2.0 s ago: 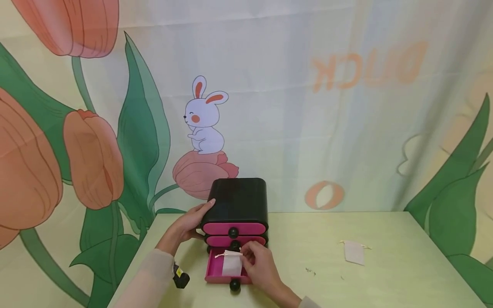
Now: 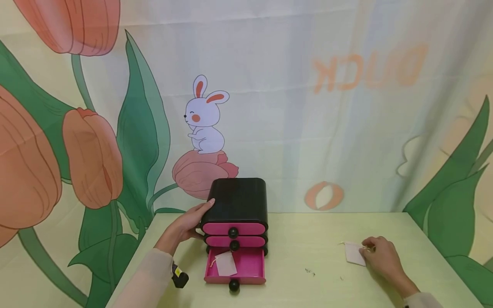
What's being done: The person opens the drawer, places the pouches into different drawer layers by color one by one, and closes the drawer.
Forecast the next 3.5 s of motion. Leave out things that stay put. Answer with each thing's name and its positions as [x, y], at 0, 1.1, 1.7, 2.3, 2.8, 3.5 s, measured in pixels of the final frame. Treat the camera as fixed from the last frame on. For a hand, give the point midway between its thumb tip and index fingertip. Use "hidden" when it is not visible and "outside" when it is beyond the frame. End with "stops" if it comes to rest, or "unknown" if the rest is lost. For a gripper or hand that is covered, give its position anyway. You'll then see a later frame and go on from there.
small pale pink drawstring pouch: [354, 254] [289, 249] [254, 257] [246, 266] [246, 262] [246, 262]
right hand: [353, 239] [294, 232] [263, 239] [258, 245] [239, 278] [235, 272]

